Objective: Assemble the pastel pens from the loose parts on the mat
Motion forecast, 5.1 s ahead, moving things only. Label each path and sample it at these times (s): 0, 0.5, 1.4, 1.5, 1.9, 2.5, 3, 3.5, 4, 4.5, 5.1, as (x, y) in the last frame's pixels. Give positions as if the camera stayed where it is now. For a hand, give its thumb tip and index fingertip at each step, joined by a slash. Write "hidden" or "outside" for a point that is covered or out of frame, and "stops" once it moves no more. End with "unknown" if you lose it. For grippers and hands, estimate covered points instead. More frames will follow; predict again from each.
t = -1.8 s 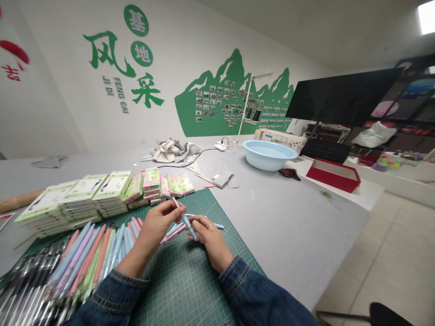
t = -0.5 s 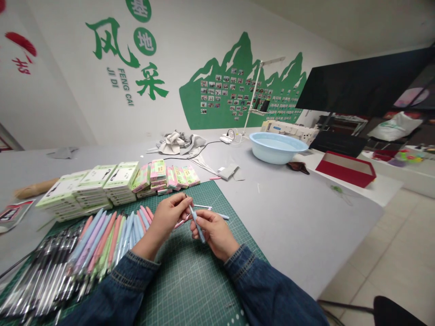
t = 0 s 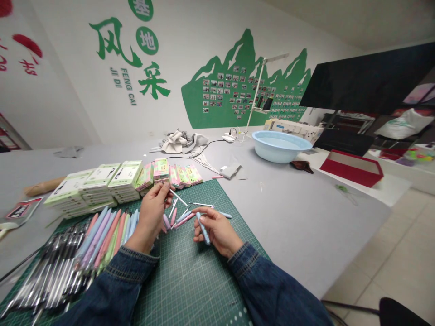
light blue pen barrel: (203, 229) (208, 218) (209, 214) (209, 213) (208, 209) (197, 199) (197, 201) (200, 203) (199, 201) (196, 215) (194, 222)
left hand: (170, 184)/(174, 190) (193, 219)/(193, 218) (209, 218)/(210, 215) (210, 222)/(212, 212) (202, 205)/(203, 203) (188, 194)/(188, 193) (189, 196)/(188, 195) (192, 198)/(191, 198) (188, 196)/(188, 194) (187, 214)/(186, 215) (200, 212)/(199, 211)
right hand: (200, 218)/(195, 211) (212, 207)/(217, 206) (213, 206)/(217, 206) (214, 206)/(218, 206) (216, 207)/(213, 206) (216, 210)/(214, 205) (217, 208)/(216, 204) (216, 206)/(216, 204) (218, 205)/(218, 202) (225, 202)/(226, 199) (220, 204)/(223, 201)

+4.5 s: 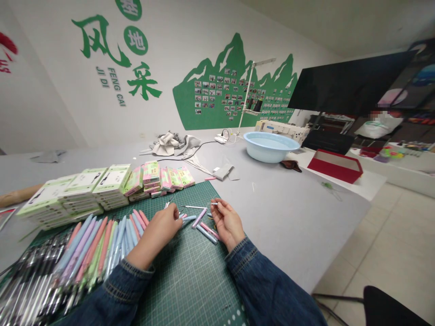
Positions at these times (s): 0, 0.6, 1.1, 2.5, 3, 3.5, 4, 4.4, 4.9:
light blue pen cap: hidden hidden hidden hidden (213, 215) (212, 210) (209, 211) stops
left hand: (179, 218)/(178, 219) (192, 215)/(191, 214) (199, 214)/(200, 214) (183, 212)/(186, 211) (183, 213)/(185, 212) (179, 213)/(181, 215) (189, 208)/(190, 212) (192, 209)/(194, 203) (193, 207)/(191, 205)
right hand: (218, 204)/(219, 201) (213, 206)/(215, 203) (204, 210)/(204, 206) (205, 215)/(198, 214) (218, 211)/(214, 209) (216, 212)/(213, 211) (208, 210)/(208, 210) (206, 210)/(204, 206) (207, 209)/(209, 206)

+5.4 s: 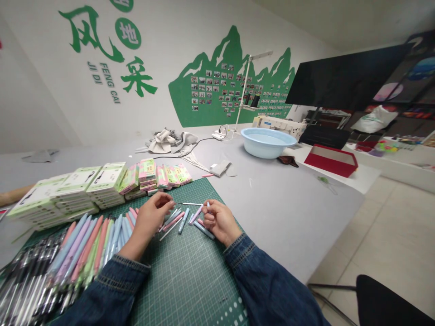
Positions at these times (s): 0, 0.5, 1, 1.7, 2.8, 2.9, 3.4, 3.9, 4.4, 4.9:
light blue pen cap: (208, 206) (209, 207) (209, 208) (210, 207) hidden hidden hidden hidden hidden (207, 214)
left hand: (176, 202)/(172, 201) (185, 200)/(187, 199) (175, 208)/(174, 210) (172, 208)/(171, 210) (176, 215)/(172, 217) (174, 214)/(172, 216) (162, 218)/(165, 219) (167, 219)/(166, 222) (171, 215)/(172, 219) (172, 223)/(172, 225)
right hand: (206, 210)/(207, 204) (198, 209)/(199, 208) (197, 211)/(199, 210) (197, 210)/(198, 209) (194, 222)/(188, 219) (197, 216)/(193, 215) (204, 214)/(199, 214) (203, 212)/(199, 214) (208, 202)/(201, 201) (206, 203)/(204, 204)

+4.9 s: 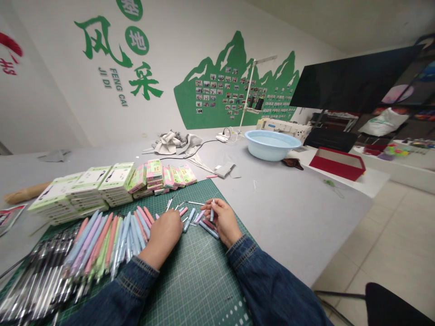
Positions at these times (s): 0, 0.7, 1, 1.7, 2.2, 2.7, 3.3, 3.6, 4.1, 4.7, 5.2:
light blue pen barrel: (189, 220) (189, 220) (189, 220) (189, 220) (186, 211) (183, 225) stops
light blue pen cap: (212, 214) (210, 207) (210, 207) (208, 219) (209, 211) (204, 220) (199, 232) (196, 238) stops
white pen refill: (183, 226) (192, 224) (188, 204) (180, 224) (178, 225) (171, 233) (171, 238) stops
left hand: (178, 221)/(178, 224) (197, 220)/(197, 218) (190, 200)/(192, 204) (188, 213)/(185, 218) (184, 216)/(181, 220) (178, 223)/(175, 224) (176, 200)/(176, 201) (178, 202)/(178, 204) (171, 216)/(172, 219) (158, 211)/(159, 213) (183, 201)/(182, 203)
right hand: (211, 203)/(209, 203) (214, 201)/(216, 204) (214, 200)/(215, 204) (205, 205)/(207, 208) (207, 213)/(206, 210) (194, 226)/(188, 225) (190, 234)/(188, 231) (212, 209)/(207, 208) (207, 218)/(203, 216) (203, 220)/(198, 220) (208, 216)/(203, 216)

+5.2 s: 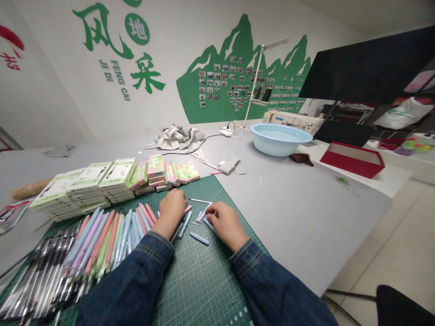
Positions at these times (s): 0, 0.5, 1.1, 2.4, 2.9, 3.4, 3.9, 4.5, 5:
left hand: (185, 199)/(184, 201) (185, 204)/(185, 201) (184, 201)/(183, 199) (192, 210)/(196, 209) (192, 209)/(190, 204) (184, 212)/(183, 214) (166, 206)/(171, 206) (170, 209)/(174, 207) (156, 216)/(164, 216)
right hand: (211, 216)/(206, 215) (205, 214)/(200, 214) (201, 211)/(198, 213) (201, 209)/(200, 205) (198, 204)/(201, 206) (219, 198)/(215, 194) (217, 198)/(214, 196) (213, 200)/(210, 199) (208, 207)/(202, 205)

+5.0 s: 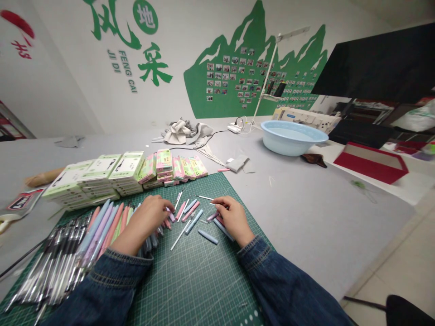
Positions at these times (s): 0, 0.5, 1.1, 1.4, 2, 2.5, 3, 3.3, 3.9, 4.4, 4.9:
light blue pen cap: (208, 236) (208, 236) (208, 236) (208, 236) (208, 236) (217, 235) (209, 245) stops
light blue pen barrel: (224, 230) (224, 230) (224, 230) (224, 230) (224, 230) (224, 230) (202, 220) stops
lilac pen barrel: (213, 216) (213, 216) (213, 216) (213, 216) (213, 216) (213, 216) (210, 207) stops
pink pen barrel: (226, 225) (226, 225) (226, 225) (226, 225) (226, 225) (226, 225) (226, 225) (226, 225) (210, 215) (220, 211) (214, 214)
pink pen cap: hidden hidden hidden hidden hidden hidden hidden (173, 207) (176, 208) (174, 189) (172, 184)
left hand: (164, 211)/(172, 212) (157, 216)/(164, 217) (165, 215)/(170, 215) (180, 218)/(187, 217) (198, 226)/(205, 220) (208, 239)/(218, 230) (193, 218)/(198, 215) (166, 205)/(167, 206) (173, 210)/(170, 214) (177, 195)/(177, 191) (173, 189)/(173, 192)
right hand: (219, 206)/(212, 203) (220, 204)/(214, 203) (220, 205)/(214, 203) (220, 204)/(214, 202) (222, 204)/(216, 200) (227, 201)/(227, 199) (221, 207)/(219, 207) (219, 210)/(217, 209) (216, 220)/(217, 216) (219, 211)/(216, 207) (217, 216)/(216, 214)

